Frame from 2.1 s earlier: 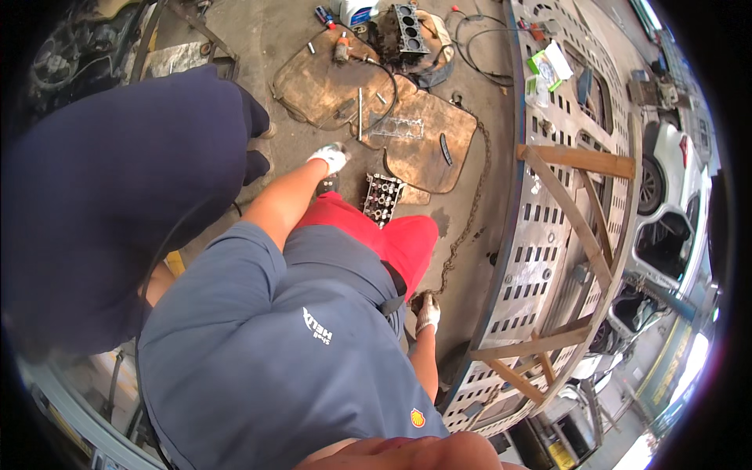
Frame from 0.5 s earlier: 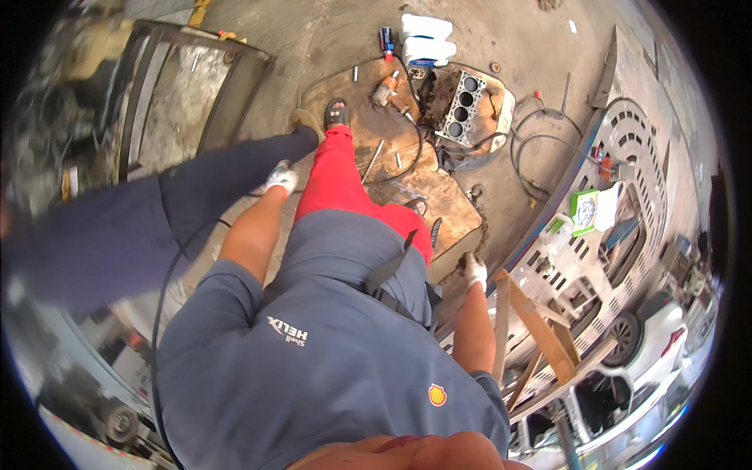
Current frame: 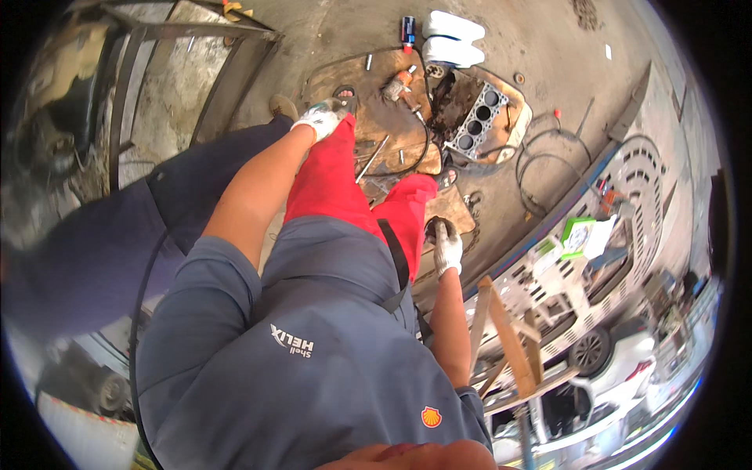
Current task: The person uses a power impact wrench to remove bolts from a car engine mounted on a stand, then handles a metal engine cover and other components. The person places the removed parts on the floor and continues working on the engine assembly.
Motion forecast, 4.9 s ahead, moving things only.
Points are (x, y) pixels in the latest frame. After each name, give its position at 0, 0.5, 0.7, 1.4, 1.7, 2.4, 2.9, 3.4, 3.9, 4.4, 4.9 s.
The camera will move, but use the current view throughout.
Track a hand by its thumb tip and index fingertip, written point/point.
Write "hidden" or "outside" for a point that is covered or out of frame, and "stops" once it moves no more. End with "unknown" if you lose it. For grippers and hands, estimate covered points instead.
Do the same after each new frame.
orange and grey impact wrench: (397, 87) (397, 87) (397, 87) (397, 87) (397, 87) (400, 89) (391, 98) (412, 133) (406, 169) (446, 158) (372, 147)
long chrome socket: (369, 61) (369, 61) (369, 61) (369, 61) (369, 61) (369, 61) (363, 72) (329, 62) (221, 141) (308, 356) (249, 307)
left hand: (348, 109)/(331, 106) (410, 144)/(401, 129) (435, 99)/(419, 85) (325, 134)/(316, 132) (344, 129)/(336, 125) (371, 72)/(361, 69) (363, 75)/(359, 76) (328, 71)/(331, 58) (217, 145)/(209, 127) (293, 357)/(287, 342) (223, 298)/(227, 298)
right hand: (440, 222)/(436, 219) (512, 245)/(506, 248) (496, 239)/(489, 242) (498, 222)/(493, 222) (482, 203)/(478, 202) (405, 106)/(417, 94) (391, 106)/(394, 99) (390, 161)/(391, 154) (406, 141)/(379, 156) (425, 198)/(421, 177) (365, 180)/(356, 165)

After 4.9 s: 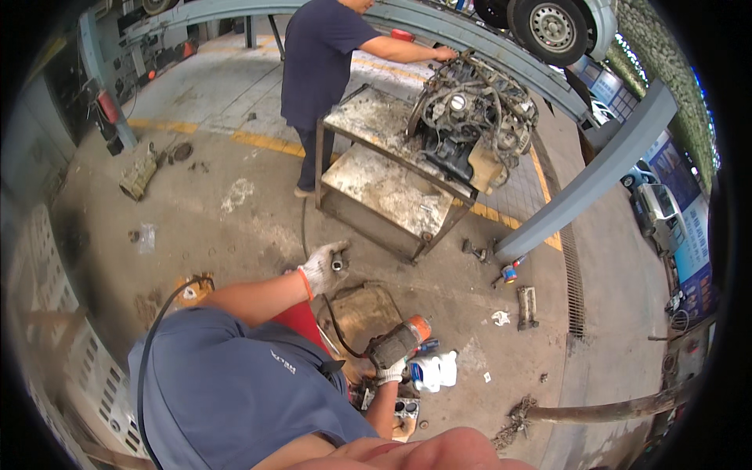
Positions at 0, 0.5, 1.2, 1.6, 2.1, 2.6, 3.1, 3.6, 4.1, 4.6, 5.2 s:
orange and grey impact wrench: (399, 342) (342, 223) (302, 146) (311, 119) (307, 124) (297, 119) (333, 127) (337, 123) (338, 128) stops
long chrome socket: (337, 263) (339, 202) hidden hidden hidden hidden hidden hidden hidden hidden hidden
left hand: (346, 243)/(348, 248) (340, 186)/(343, 189) (292, 152)/(294, 155) (292, 148)/(293, 151) (305, 136)/(309, 141) (308, 131)/(310, 133) (356, 120)/(357, 127) (348, 121)/(350, 128) (351, 122)/(352, 128) stops
right hand: (378, 342)/(382, 334) (350, 243)/(340, 245) (308, 197)/(304, 181) (307, 164)/(301, 161) (304, 163)/(303, 161) (296, 158)/(301, 158) (323, 158)/(333, 156) (331, 144)/(346, 138) (339, 147)/(342, 148) (333, 152)/(344, 147) (345, 155)/(341, 158)

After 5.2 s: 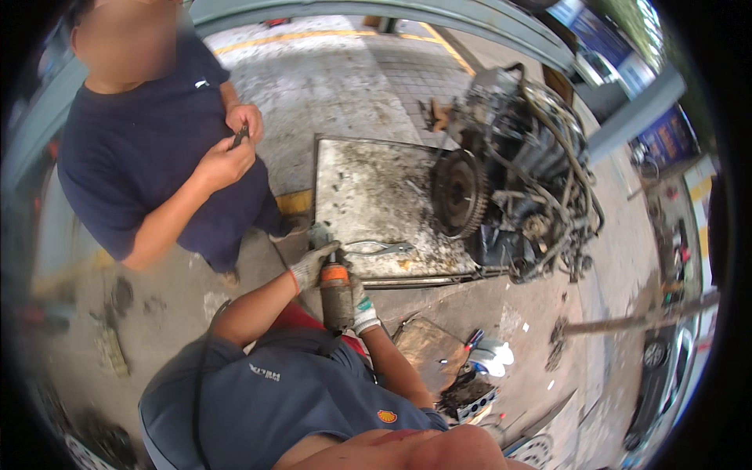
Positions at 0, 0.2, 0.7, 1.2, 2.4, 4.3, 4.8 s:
orange and grey impact wrench: (336, 296) (342, 296) (330, 299) (344, 299) (374, 232) (387, 225) (387, 225)
left hand: (336, 243)/(340, 251) (341, 246)/(346, 252) (359, 250)/(364, 257) (343, 248)/(351, 255) (430, 214)/(428, 225) (440, 219)/(426, 228) (440, 220)/(429, 229)
right hand: (340, 282)/(331, 281) (355, 283)/(333, 285) (169, 297)/(168, 305) (359, 282)/(340, 285) (363, 245)/(390, 242) (377, 234)/(404, 242) (381, 236)/(406, 242)

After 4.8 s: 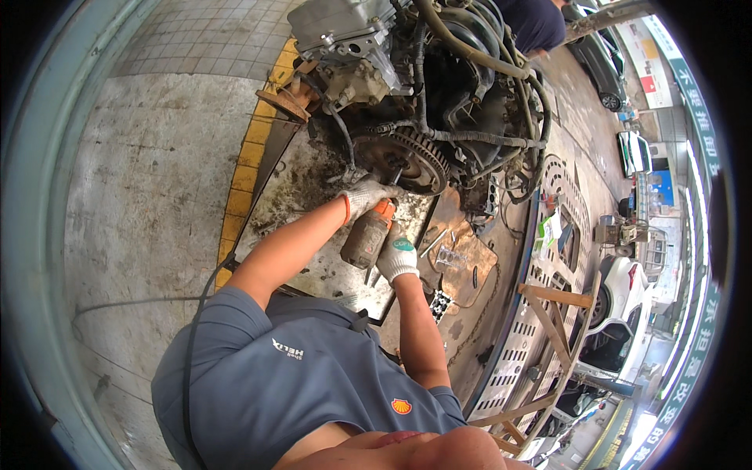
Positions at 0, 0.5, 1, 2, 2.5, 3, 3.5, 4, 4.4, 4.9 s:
orange and grey impact wrench: (368, 235) (368, 231) (360, 230) (354, 225) (362, 233) (361, 228) (362, 226) (363, 231) (366, 233) (366, 237)
long chrome socket: (396, 177) (397, 175) (387, 168) (389, 164) (398, 172) (395, 168) (396, 164) (396, 167) (398, 170) (398, 179)
left hand: (404, 189)/(395, 198) (404, 188)/(394, 196) (397, 183)/(382, 190) (396, 180)/(379, 187) (401, 188)/(385, 192) (398, 182)/(394, 189) (403, 179)/(392, 188) (402, 179)/(400, 184) (401, 179)/(404, 180) (402, 188)/(404, 190)
right hand: (373, 246)/(390, 224) (375, 244)/(390, 222) (368, 241)/(386, 215) (364, 238)/(378, 215) (361, 244)/(383, 222) (359, 242)/(382, 214) (363, 239)/(384, 213) (363, 241)/(388, 211) (372, 242)/(390, 215) (368, 245)/(383, 225)

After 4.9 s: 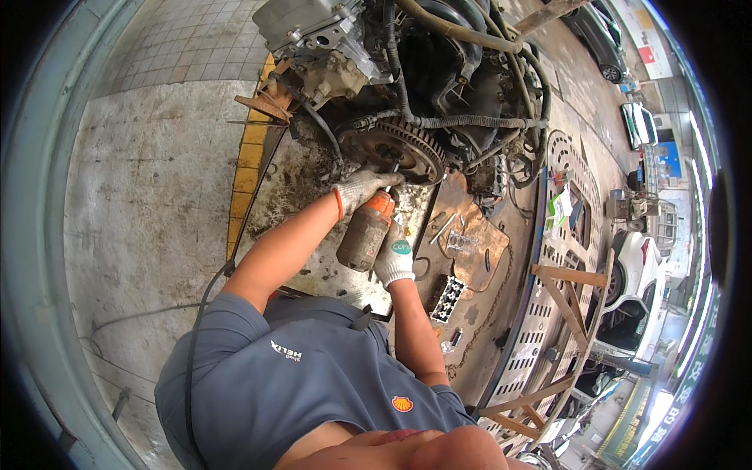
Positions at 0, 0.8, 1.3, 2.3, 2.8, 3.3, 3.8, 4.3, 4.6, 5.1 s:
orange and grey impact wrench: (365, 233) (364, 235) (365, 227) (363, 220) (365, 219) (357, 225) stops
long chrome socket: (394, 170) (394, 170) (394, 162) (388, 160) (390, 164) (384, 167) (378, 162) stops
left hand: (398, 179)/(402, 180) (400, 183)/(395, 189) (401, 175)/(396, 182) (394, 177)/(383, 170) (396, 175)/(390, 175) (389, 176)/(375, 183) stops
right hand: (368, 241)/(382, 219) (367, 242)/(384, 225) (375, 237)/(389, 214) (361, 230)/(375, 205) (363, 231)/(379, 205) (364, 238)/(378, 213) (363, 234)/(379, 205) (365, 234)/(374, 210) (363, 235)/(378, 204) (367, 235)/(376, 212)

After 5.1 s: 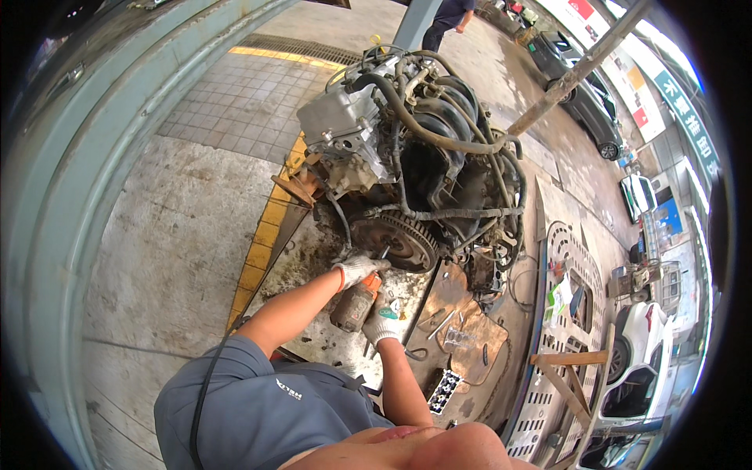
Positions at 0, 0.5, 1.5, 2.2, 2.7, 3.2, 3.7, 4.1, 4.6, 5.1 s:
left hand: (390, 264)/(381, 268) (391, 265)/(377, 270) (386, 262)/(370, 263) (383, 264)/(363, 257) (390, 261)/(371, 260) (391, 261)/(376, 264) (388, 263)/(378, 267) (390, 261)/(378, 266) (399, 261)/(388, 267) (395, 266)/(388, 273)

